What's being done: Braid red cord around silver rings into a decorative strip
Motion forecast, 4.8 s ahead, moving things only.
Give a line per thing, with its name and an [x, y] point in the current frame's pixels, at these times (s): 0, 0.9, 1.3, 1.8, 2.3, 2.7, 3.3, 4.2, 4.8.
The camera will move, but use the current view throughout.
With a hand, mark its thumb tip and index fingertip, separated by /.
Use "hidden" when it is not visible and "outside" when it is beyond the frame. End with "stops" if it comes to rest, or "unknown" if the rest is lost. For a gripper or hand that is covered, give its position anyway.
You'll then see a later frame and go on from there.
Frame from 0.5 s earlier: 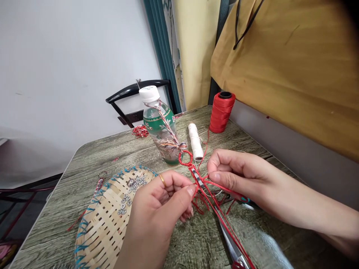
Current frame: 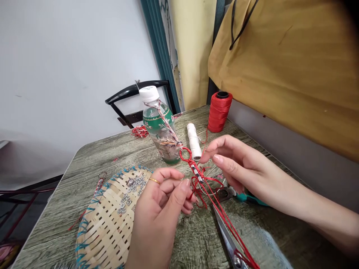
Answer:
red cord braid with silver rings: [198, 176] [201, 183] [207, 199] [210, 207] [212, 205] [205, 185] [210, 191] [207, 194] [206, 197]
left hand: [191, 179]/[186, 179] outside unknown
right hand: [215, 158]/[207, 156] [267, 211]/[255, 205] unknown

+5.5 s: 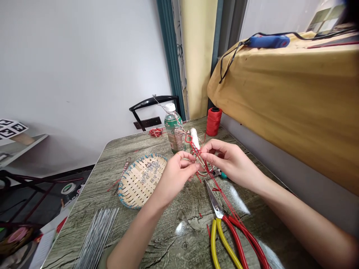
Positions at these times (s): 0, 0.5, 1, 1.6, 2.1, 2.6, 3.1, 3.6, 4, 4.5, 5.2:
small silver ring: hidden hidden [158, 165] [161, 160] [193, 161] [192, 165] [190, 164] [197, 166] [199, 167] [209, 172] [210, 174]
left hand: [202, 164]/[199, 160] [150, 159]/[148, 158] [159, 163]/[159, 159] [164, 159]/[162, 158] [194, 163]/[194, 159] [194, 168]/[192, 162] [192, 167]/[189, 162] [197, 168]/[196, 163] [198, 169]/[198, 165] [193, 180]/[198, 169] [206, 172]/[206, 168]
right hand: [204, 155]/[202, 159] [199, 172]/[201, 179] [199, 169]/[199, 174] [207, 159]/[202, 158] [206, 166]/[199, 166] [208, 165]/[205, 168] [209, 164]/[207, 168] [205, 168]/[203, 173] [200, 173]/[195, 167] [215, 176]/[209, 175] [216, 180]/[213, 174]

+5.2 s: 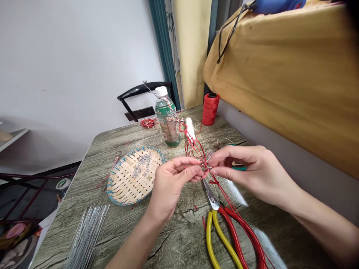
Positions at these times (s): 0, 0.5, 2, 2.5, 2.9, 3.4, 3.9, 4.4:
left hand: [201, 166]/[201, 161] [202, 170]/[205, 167] [198, 165]/[196, 159] [199, 171]/[202, 171] [205, 169]/[198, 154] [203, 168]/[202, 164] [209, 166]/[209, 167] [205, 175]/[210, 165]
right hand: [213, 174]/[210, 168] [211, 162]/[203, 163] [212, 165]/[207, 170] [210, 167]/[206, 173] [209, 170]/[207, 176] [210, 169]/[206, 162] [209, 171]/[203, 169] [210, 167]/[207, 170]

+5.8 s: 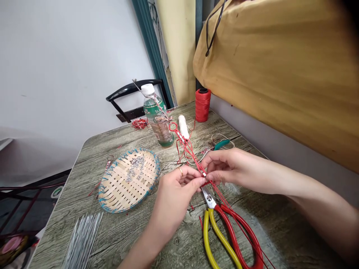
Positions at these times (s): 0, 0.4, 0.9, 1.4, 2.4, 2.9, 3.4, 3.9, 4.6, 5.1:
small silver ring: [204, 174] [204, 168] [204, 166] [201, 169] [201, 167] [201, 167] [200, 167] [200, 167] [199, 165] [195, 157]
left hand: [204, 179]/[204, 179] [204, 171]/[203, 170] [207, 167]/[205, 169] [204, 170]/[202, 170] [203, 170]/[200, 167] [204, 168]/[200, 168] [203, 164]/[198, 167] [202, 164]/[198, 165] [198, 173]/[196, 168] [181, 161]/[180, 164]
right hand: [209, 176]/[204, 178] [208, 169]/[206, 175] [207, 173]/[208, 181] [205, 172]/[214, 181] [205, 172]/[209, 179] [207, 168]/[204, 175] [205, 170]/[204, 176] [206, 170]/[204, 174] [205, 166]/[205, 172] [209, 149]/[215, 155]

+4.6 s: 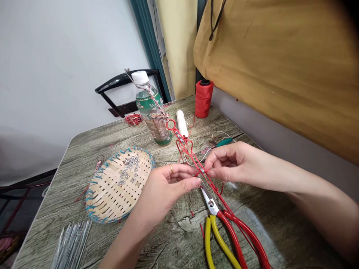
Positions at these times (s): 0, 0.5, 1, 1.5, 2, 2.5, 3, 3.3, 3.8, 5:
red cord braid with silver rings: [189, 152] [188, 150] [186, 148] [185, 147] [185, 148] [186, 147] [184, 146] [184, 145] [186, 147] [189, 152]
small silver ring: [203, 171] [198, 161] [196, 160] [195, 158] [194, 158] [195, 159] [194, 159] [194, 159] [196, 160] [194, 157]
left hand: [201, 180]/[199, 174] [181, 166]/[180, 169] [171, 166]/[172, 169] [190, 153]/[191, 159] [185, 147]/[186, 153] [186, 149]/[188, 154] [176, 141]/[177, 145] [169, 138]/[171, 143] [182, 151]/[177, 150] [206, 173]/[207, 174]
right hand: [209, 173]/[209, 178] [215, 153]/[222, 160] [209, 151]/[210, 159] [197, 164]/[197, 168] [197, 163]/[205, 167] [194, 151]/[196, 156] [191, 136]/[193, 143] [193, 129]/[195, 138] [190, 151]/[193, 146] [205, 176]/[211, 169]

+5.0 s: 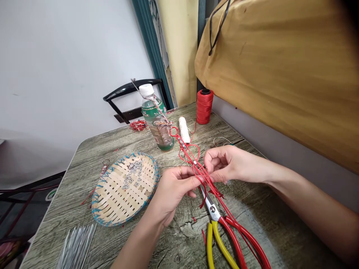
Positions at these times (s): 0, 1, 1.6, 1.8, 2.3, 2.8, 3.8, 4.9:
left hand: [207, 178]/[208, 178] [197, 168]/[197, 170] [197, 165]/[198, 166] [196, 164]/[196, 167] [197, 166]/[196, 168] [193, 163]/[191, 164] [196, 175]/[201, 184] [200, 172]/[198, 170]
right hand: [206, 181]/[212, 174] [209, 170]/[204, 173] [207, 174]/[191, 174] [205, 174]/[192, 174] [204, 176]/[192, 173] [210, 175]/[205, 175] [209, 170]/[203, 173] [208, 167]/[207, 167]

